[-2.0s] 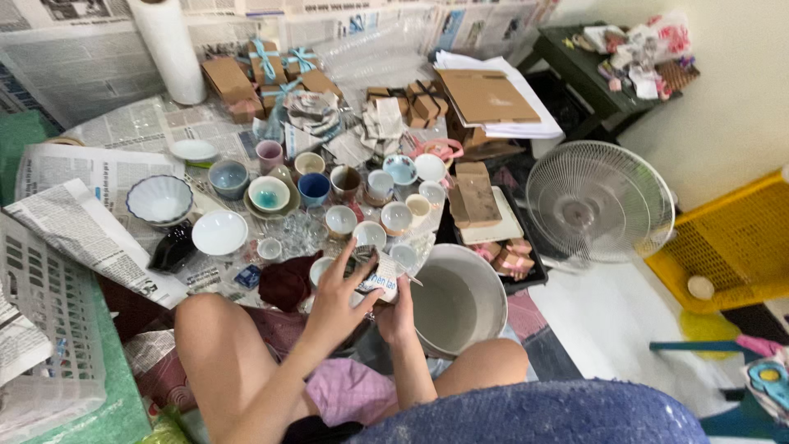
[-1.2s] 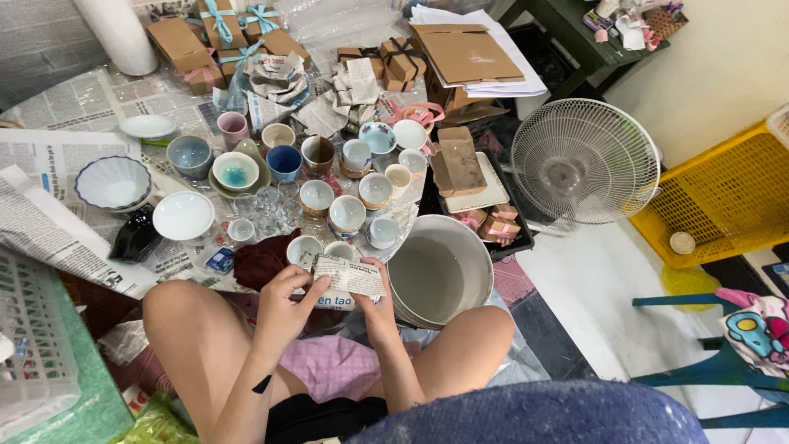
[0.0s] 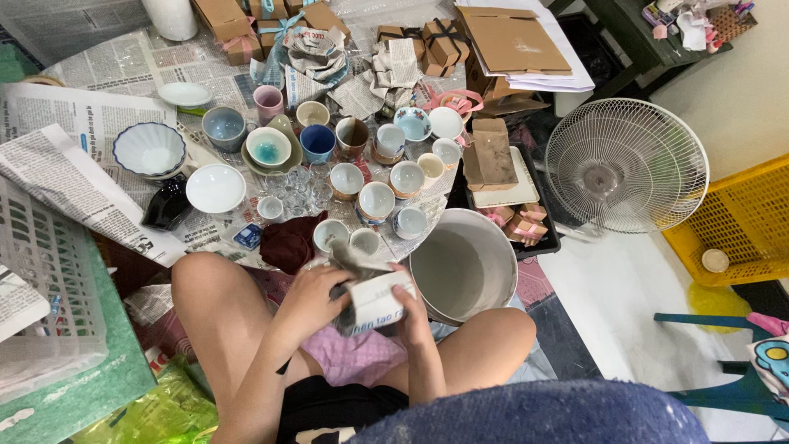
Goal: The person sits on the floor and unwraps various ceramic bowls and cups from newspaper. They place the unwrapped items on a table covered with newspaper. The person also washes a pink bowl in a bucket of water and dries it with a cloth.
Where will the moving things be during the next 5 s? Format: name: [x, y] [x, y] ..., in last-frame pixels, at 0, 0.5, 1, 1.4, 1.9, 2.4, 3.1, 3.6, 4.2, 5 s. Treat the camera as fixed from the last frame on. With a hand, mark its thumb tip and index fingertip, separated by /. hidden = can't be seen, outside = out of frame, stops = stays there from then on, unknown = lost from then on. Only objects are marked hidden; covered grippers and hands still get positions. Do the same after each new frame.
white patterned mug: hidden hidden [340, 260] [341, 199] [249, 100] [240, 77] [230, 79] stops
newspaper piece with blue headline: [370, 296] [366, 288] [364, 276] [370, 237] [429, 253] [421, 246] [413, 228] [358, 251] [314, 235] [311, 222]
small-print newspaper piece: [355, 96] [355, 96] [355, 96] [355, 96] [355, 96] [355, 96] [355, 96] [355, 96] [355, 96] [386, 97]
left hand: [353, 297]/[357, 280] [343, 289]/[354, 265] [330, 277]/[339, 251] [313, 210]/[318, 187] [226, 101]/[232, 117] [227, 80]/[217, 89] [266, 108]/[247, 89] [362, 254]/[361, 232] [302, 236]/[298, 227] [297, 231]/[305, 226]
right hand: [395, 287]/[387, 265] [400, 278]/[394, 260] [388, 281]/[396, 276] [406, 265]/[412, 260] [470, 259]/[476, 256] [466, 249]/[469, 243] [450, 239]/[451, 230] [368, 260]/[361, 247] [382, 108]/[397, 94] [407, 114]/[410, 105]

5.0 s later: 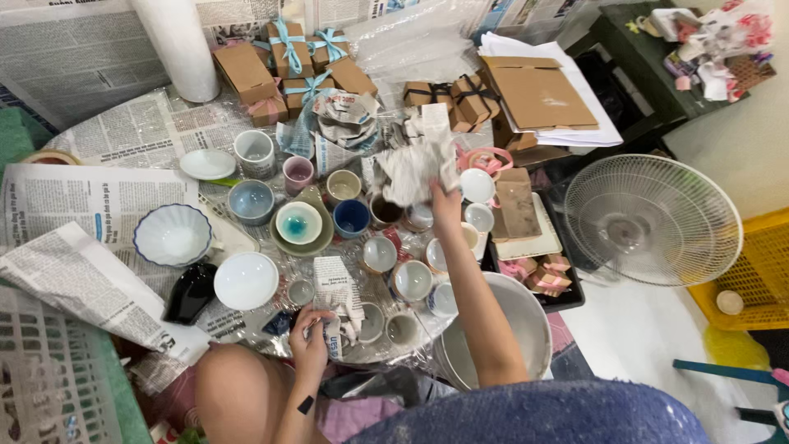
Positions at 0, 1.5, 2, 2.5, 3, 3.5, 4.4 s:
newspaper piece with blue headline: [335, 308] [374, 422] [369, 400] [361, 401] [355, 396] [270, 378] [249, 390]
small white bowl: hidden hidden hidden [419, 364] [423, 317] [426, 277] [376, 242]
small-print newspaper piece: [413, 170] [420, 364] [413, 352] [401, 369] [407, 365] [284, 310] [255, 322]
left hand: [321, 318]/[330, 312] [396, 388]/[393, 350] [374, 360]/[377, 339] [369, 366]/[371, 342] [354, 355]/[359, 346] [235, 350]/[243, 337] [205, 362]/[214, 348]
right hand: [433, 184]/[435, 174] [447, 353]/[443, 338] [424, 380]/[434, 369] [415, 377]/[427, 358] [421, 368]/[427, 348] [446, 279]/[448, 275] [390, 239]/[402, 229]

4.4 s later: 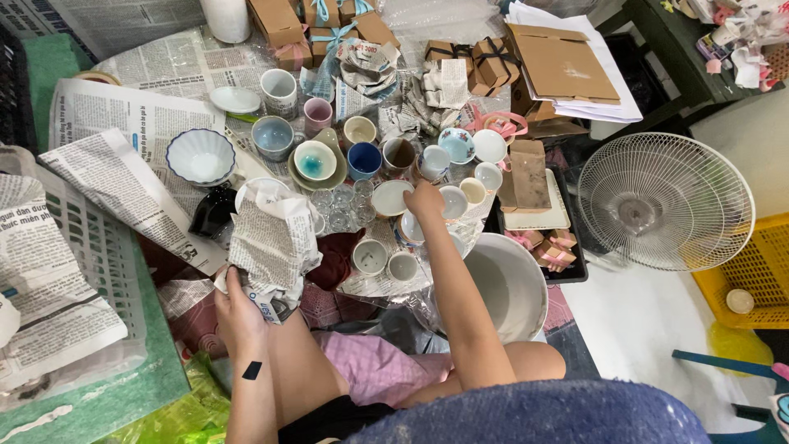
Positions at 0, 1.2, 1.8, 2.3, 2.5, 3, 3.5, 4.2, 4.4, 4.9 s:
small-print newspaper piece: [274, 243] [299, 253] [20, 295] [21, 287] outside hidden hidden hidden hidden hidden
newspaper sheet with red headline: [367, 65] [367, 65] [367, 65] [367, 65] [367, 65] [367, 65] [367, 65] [372, 64] [374, 64] [393, 160]
left hand: [228, 269]/[236, 263] [233, 290]/[252, 251] [12, 339]/[6, 297] [33, 321]/[26, 309] [22, 307]/outside [261, 197]/[253, 165] [345, 170]/[341, 148] [329, 165]/[330, 150] [326, 168]/[327, 155] [357, 206]/[339, 168]
right hand: [406, 194]/[418, 187] [312, 276]/[308, 250] [25, 361]/[45, 329] [46, 342]/[22, 328] [200, 248]/[174, 227] [400, 173]/[399, 161] [391, 122]/[386, 105] [387, 95]/[390, 88] [394, 99]/[397, 90] [416, 207]/[417, 204]

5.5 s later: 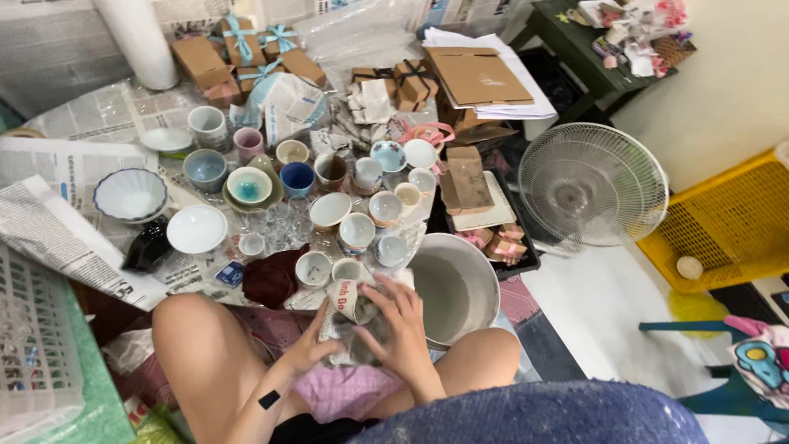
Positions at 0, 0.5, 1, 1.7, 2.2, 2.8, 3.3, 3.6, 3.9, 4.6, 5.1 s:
newspaper sheet with red headline: [354, 321] [365, 333] [373, 328] [373, 294] [351, 286] [351, 305] [338, 268] [330, 267] [319, 276] [415, 270] [420, 259]
amber-brown bowl: hidden hidden hidden hidden [364, 275] [378, 295] [389, 311] [369, 320] [363, 323] [290, 283] [172, 243]
left hand: [339, 343]/[329, 292] [331, 348]/[338, 301] [331, 339]/[330, 301] [335, 313]/[326, 279] [333, 310]/[340, 304] [308, 305]/[318, 294] [235, 290]/[234, 281] [339, 326]/[332, 296] [349, 323]/[353, 305] [266, 289]/[273, 276] [167, 277]/[162, 259]
right hand: [359, 328]/[365, 295] [391, 293]/[388, 270] [369, 314]/[379, 290] [379, 319]/[395, 289] [390, 308]/[399, 289] [402, 307]/[389, 300] [412, 311]/[402, 304] [400, 316]/[392, 310] [402, 318]/[400, 308] [478, 309]/[488, 300] [485, 308]/[498, 295]

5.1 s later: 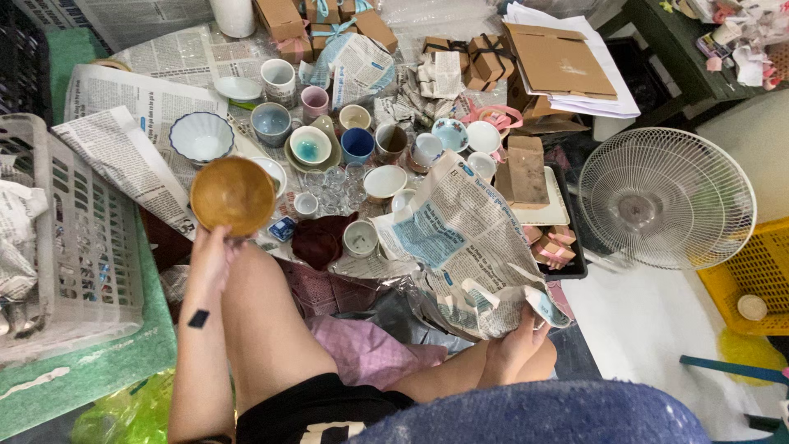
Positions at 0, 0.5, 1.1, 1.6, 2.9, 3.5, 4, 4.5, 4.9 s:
newspaper sheet with red headline: [469, 247] [468, 240] [456, 236] [442, 237] [170, 255] outside [4, 248] outside outside
amber-brown bowl: [232, 196] [227, 124] [274, 119] [271, 109] stops
left hand: [225, 227]/[221, 210] [219, 145]/[229, 146] [263, 131]/[273, 133] [264, 134]/[230, 118] [155, 298]/[126, 268] [32, 302]/[26, 282] [32, 307]/[17, 292] [106, 271]/[32, 245] [324, 159]/[309, 129]
right hand: [530, 306]/[545, 295] [530, 294]/[543, 284] [524, 283]/[536, 276] [515, 287]/[525, 278] [248, 275]/[244, 215] [30, 288]/[31, 265] [36, 302]/[8, 272] [345, 165]/[342, 149] [401, 126]/[402, 113]

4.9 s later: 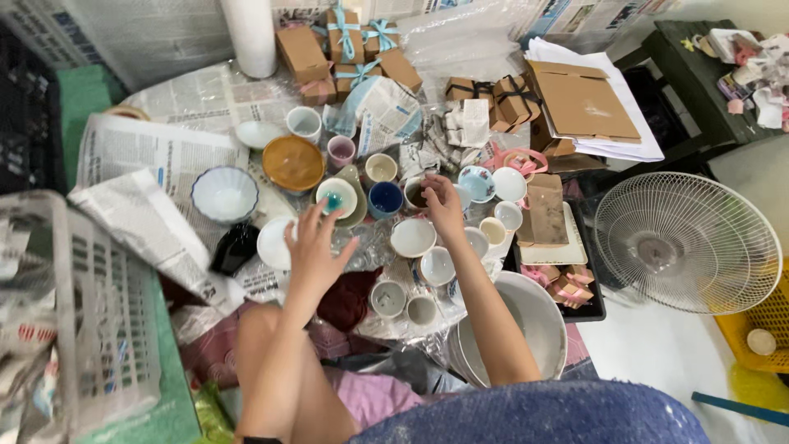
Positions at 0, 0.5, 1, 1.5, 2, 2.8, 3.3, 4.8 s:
light blue and white newspaper sheet: [381, 113] [381, 113] [393, 112] [400, 106] [417, 229] [435, 348] [561, 324] [532, 312]
large white bowl with dark pattern: hidden hidden hidden hidden hidden hidden [402, 299] [382, 129]
left hand: [355, 241]/[340, 211] [369, 222]/[358, 200] [386, 230]/[375, 207] [387, 224]/[374, 202] [391, 274]/[392, 260] [407, 357]/[411, 340] [373, 324]/[374, 308] [369, 146]/[356, 140]
right hand: [428, 191]/[429, 176] [410, 155]/[424, 145] [404, 140]/[429, 141] [422, 136]/[421, 133] [455, 255]/[457, 239] [495, 352]/[489, 346] [580, 364]/[581, 353] [590, 328]/[594, 319]

